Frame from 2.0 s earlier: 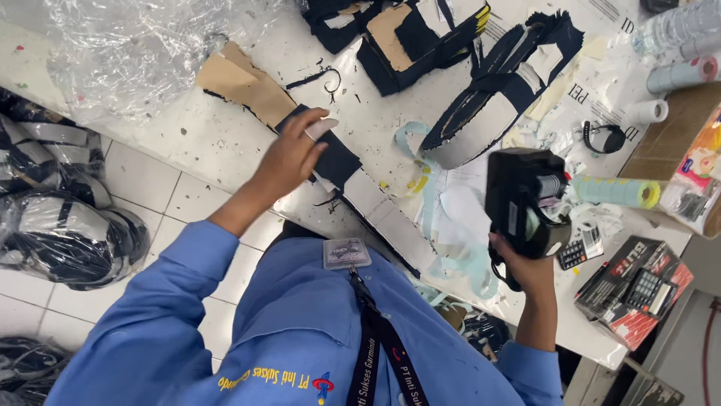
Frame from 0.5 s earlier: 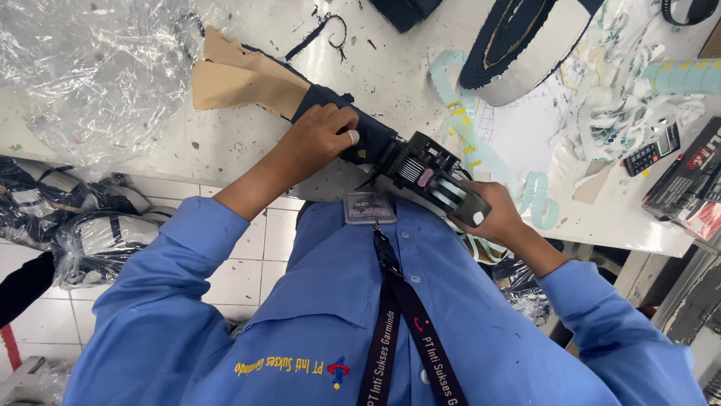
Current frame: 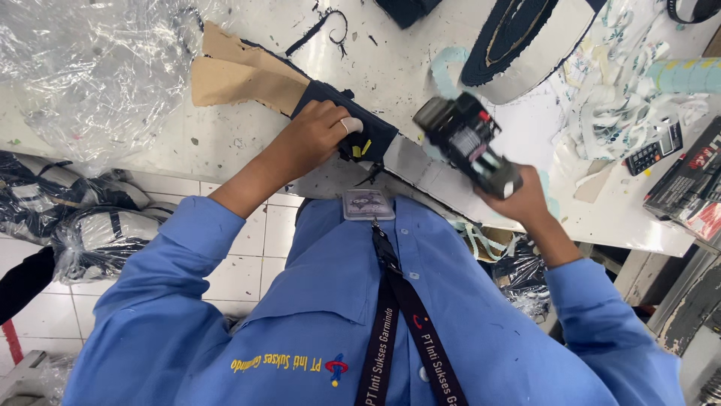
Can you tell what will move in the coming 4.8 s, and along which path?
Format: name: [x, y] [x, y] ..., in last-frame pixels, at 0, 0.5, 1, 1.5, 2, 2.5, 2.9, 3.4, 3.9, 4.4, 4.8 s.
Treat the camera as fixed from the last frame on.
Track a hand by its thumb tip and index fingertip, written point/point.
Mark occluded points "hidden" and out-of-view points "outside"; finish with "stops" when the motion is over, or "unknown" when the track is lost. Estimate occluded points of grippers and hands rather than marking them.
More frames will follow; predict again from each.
black handheld label gun: [467, 143] [454, 100] [457, 103] [457, 103] [450, 96] [447, 133] [431, 182] [415, 179] [418, 179] [434, 178] [430, 175]
stack of long navy fabric strips with tan and white paper: [346, 124] [352, 129] [354, 130] [348, 122] [352, 121] [343, 115] [336, 109] [332, 107] [335, 106] [339, 109] [336, 115]
left hand: [345, 131]/[347, 133] [340, 140]/[346, 139] [350, 146]/[356, 149] [350, 132]/[348, 139] [345, 131]/[353, 133] [346, 124]/[348, 125] [348, 125]/[345, 126] [351, 119]/[337, 127] [352, 120]/[345, 121] [352, 121]/[349, 124] [349, 121]/[342, 126]
right hand: [474, 189]/[491, 191] [457, 123]/[498, 102] [397, 147]/[398, 140] [376, 129]/[379, 132] [447, 152]/[492, 121] [445, 179]/[468, 183] [448, 211]/[448, 193] [439, 193]/[438, 175] [431, 196]/[432, 176] [444, 209]/[448, 178] [429, 197]/[432, 179]

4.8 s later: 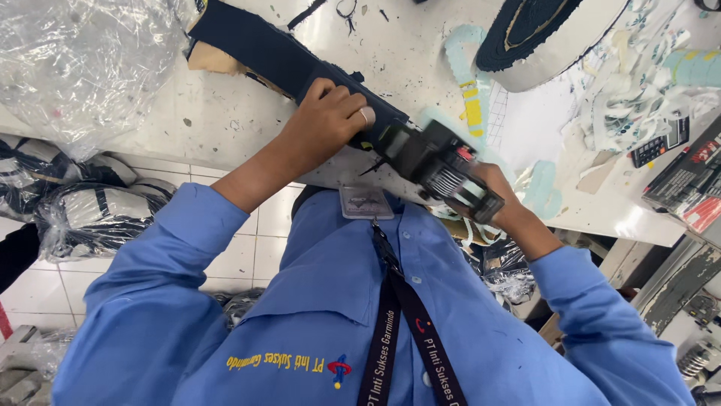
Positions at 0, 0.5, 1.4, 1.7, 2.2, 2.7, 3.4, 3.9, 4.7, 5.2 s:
black handheld label gun: [443, 169] [441, 166] [446, 181] [464, 171] [461, 64] [445, 79] [465, 49] [468, 72] stops
stack of long navy fabric strips with tan and white paper: [349, 106] [349, 107] [353, 101] [353, 100] [356, 109] [360, 107] [369, 125] [363, 149] [368, 154] [358, 138]
left hand: [364, 114]/[356, 119] [359, 115]/[367, 113] [365, 119]/[358, 123] [367, 112]/[364, 117] [347, 125]/[355, 128] [335, 123]/[366, 120] [351, 131]/[357, 138] [358, 151]/[364, 160] [358, 146]/[377, 144] [349, 147]/[358, 152]
right hand: [442, 194]/[445, 174] [464, 202]/[472, 182] [452, 204]/[463, 194] [473, 208]/[486, 192] [453, 108]/[481, 104] [412, 114]/[421, 89] [482, 83]/[507, 54] [390, 152]/[396, 148] [390, 156]/[395, 152] [385, 142]/[381, 138]

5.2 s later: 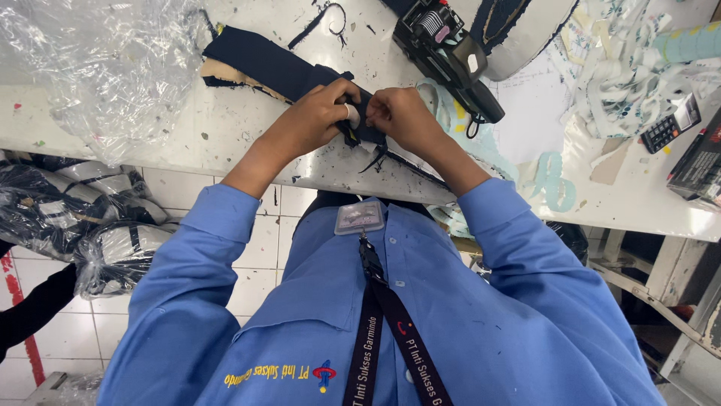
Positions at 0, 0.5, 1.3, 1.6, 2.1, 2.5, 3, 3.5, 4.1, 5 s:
black handheld label gun: [446, 54] [446, 54] [449, 89] [417, 136] [426, 141] [438, 147] [430, 142] [422, 141] [444, 146] [444, 72]
stack of long navy fabric strips with tan and white paper: [341, 101] [341, 99] [339, 87] [339, 84] [333, 77] [337, 78] [331, 77] [326, 79] [328, 83] [335, 88]
left hand: [339, 121]/[346, 123] [176, 43]/[194, 3] [307, 76]/[311, 60] [345, 90]/[359, 83] [341, 83]/[345, 92] [342, 85]/[348, 94] [348, 86]/[341, 97] [350, 89]/[340, 98] [348, 96]/[340, 99] [344, 95]/[342, 104]
right hand: [373, 119]/[369, 115] [372, 111]/[396, 94] [463, 138]/[473, 128] [453, 170]/[448, 154] [462, 172]/[465, 157] [453, 172]/[462, 162] [457, 172]/[459, 155] [449, 173]/[455, 155] [444, 171]/[447, 158] [443, 116]/[465, 115]

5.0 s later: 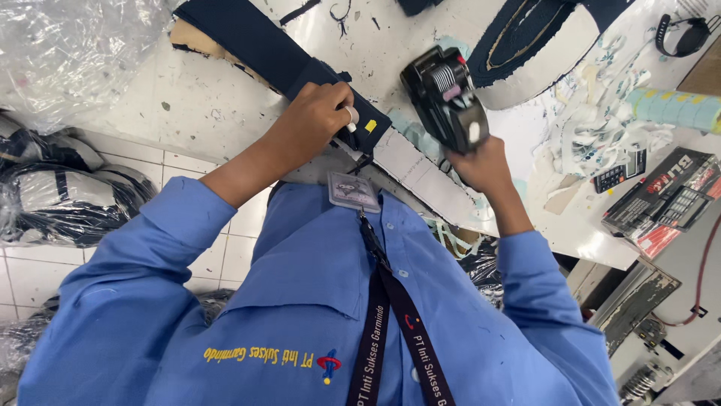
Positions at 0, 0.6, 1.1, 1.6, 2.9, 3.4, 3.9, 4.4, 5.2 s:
black handheld label gun: [446, 98] [429, 80] [429, 80] [429, 80] [429, 80] [429, 80] [420, 69] [658, 184] [439, 212]
stack of long navy fabric strips with tan and white paper: [336, 107] [339, 108] [339, 112] [339, 113] [334, 108] [361, 132] [357, 129] [364, 130] [356, 125]
left hand: [344, 114]/[340, 124] [335, 129]/[371, 116] [340, 121]/[352, 126] [352, 127]/[352, 133] [328, 134]/[374, 110] [411, 201]/[435, 138] [397, 209]/[418, 161] [460, 231]/[496, 219] [369, 148]/[387, 154]
right hand: [438, 149]/[459, 151] [364, 145]/[368, 140] [371, 147]/[375, 151] [426, 187]/[433, 173] [427, 226]/[454, 192] [447, 233]/[471, 188] [420, 119]/[425, 112] [603, 228]/[622, 211] [460, 254]/[459, 225]

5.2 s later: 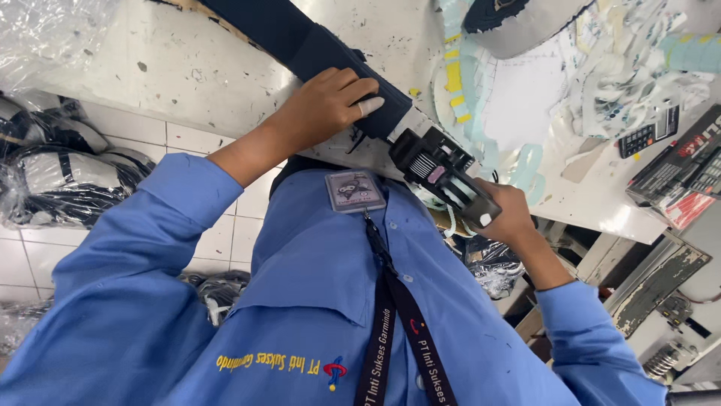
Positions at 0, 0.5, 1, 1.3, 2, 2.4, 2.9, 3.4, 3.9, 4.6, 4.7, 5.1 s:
black handheld label gun: [443, 175] [419, 162] [434, 166] [431, 166] [438, 165] [438, 167] [434, 167] [436, 163] [437, 164] [446, 167] [431, 155] [429, 157]
left hand: [358, 96]/[378, 100] [347, 84]/[375, 88] [367, 97]/[351, 102] [365, 92]/[349, 105] [353, 84]/[356, 100] [353, 84]/[362, 91] [356, 85]/[356, 97] [354, 85]/[371, 87] [367, 84]/[355, 95] [346, 85]/[364, 95] [355, 88]/[370, 85] [349, 83]/[355, 101]
right hand: [466, 219]/[464, 187] [438, 202]/[449, 177] [459, 208]/[465, 179] [453, 211]/[463, 183] [448, 200]/[459, 184] [440, 196]/[451, 186] [459, 205]/[461, 179] [442, 195]/[441, 179] [451, 202]/[457, 183] [441, 197]/[451, 191] [441, 195]/[449, 180] [453, 193]/[462, 180]

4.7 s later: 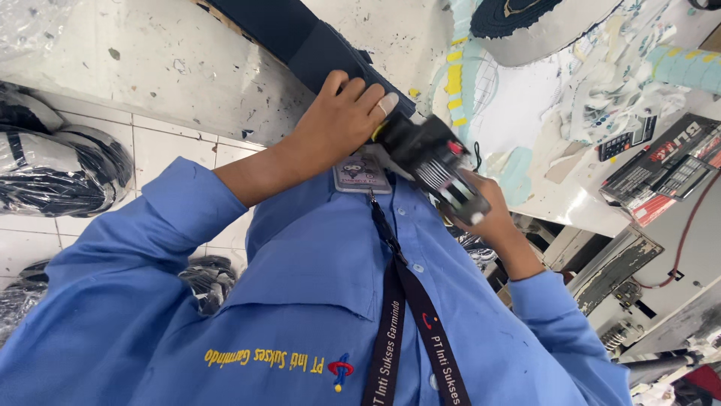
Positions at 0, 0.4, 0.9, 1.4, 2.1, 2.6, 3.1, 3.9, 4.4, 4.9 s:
black handheld label gun: [435, 167] [434, 168] [465, 61] [469, 69] [469, 69] [469, 69] [469, 69] [469, 69] [456, 50] [493, 147]
stack of long navy fabric strips with tan and white paper: [350, 79] [351, 83] [358, 91] [360, 93] [363, 97] [368, 96] [368, 98] [363, 98] [368, 95] [367, 85]
left hand: [368, 103]/[385, 102] [362, 98]/[367, 118] [382, 116]/[384, 121] [375, 121]/[383, 127] [380, 120]/[413, 128] [400, 122]/[393, 131] [396, 130]/[389, 136] [380, 112]/[383, 128] [386, 113]/[398, 117] unknown
right hand: [444, 208]/[452, 193] [456, 207]/[466, 194] [469, 116]/[492, 121] [402, 139]/[407, 134] [442, 123]/[432, 119] [412, 146]/[412, 139] [412, 138]/[415, 136] [468, 112]/[494, 115] [457, 117]/[479, 114] [485, 205]/[515, 212]

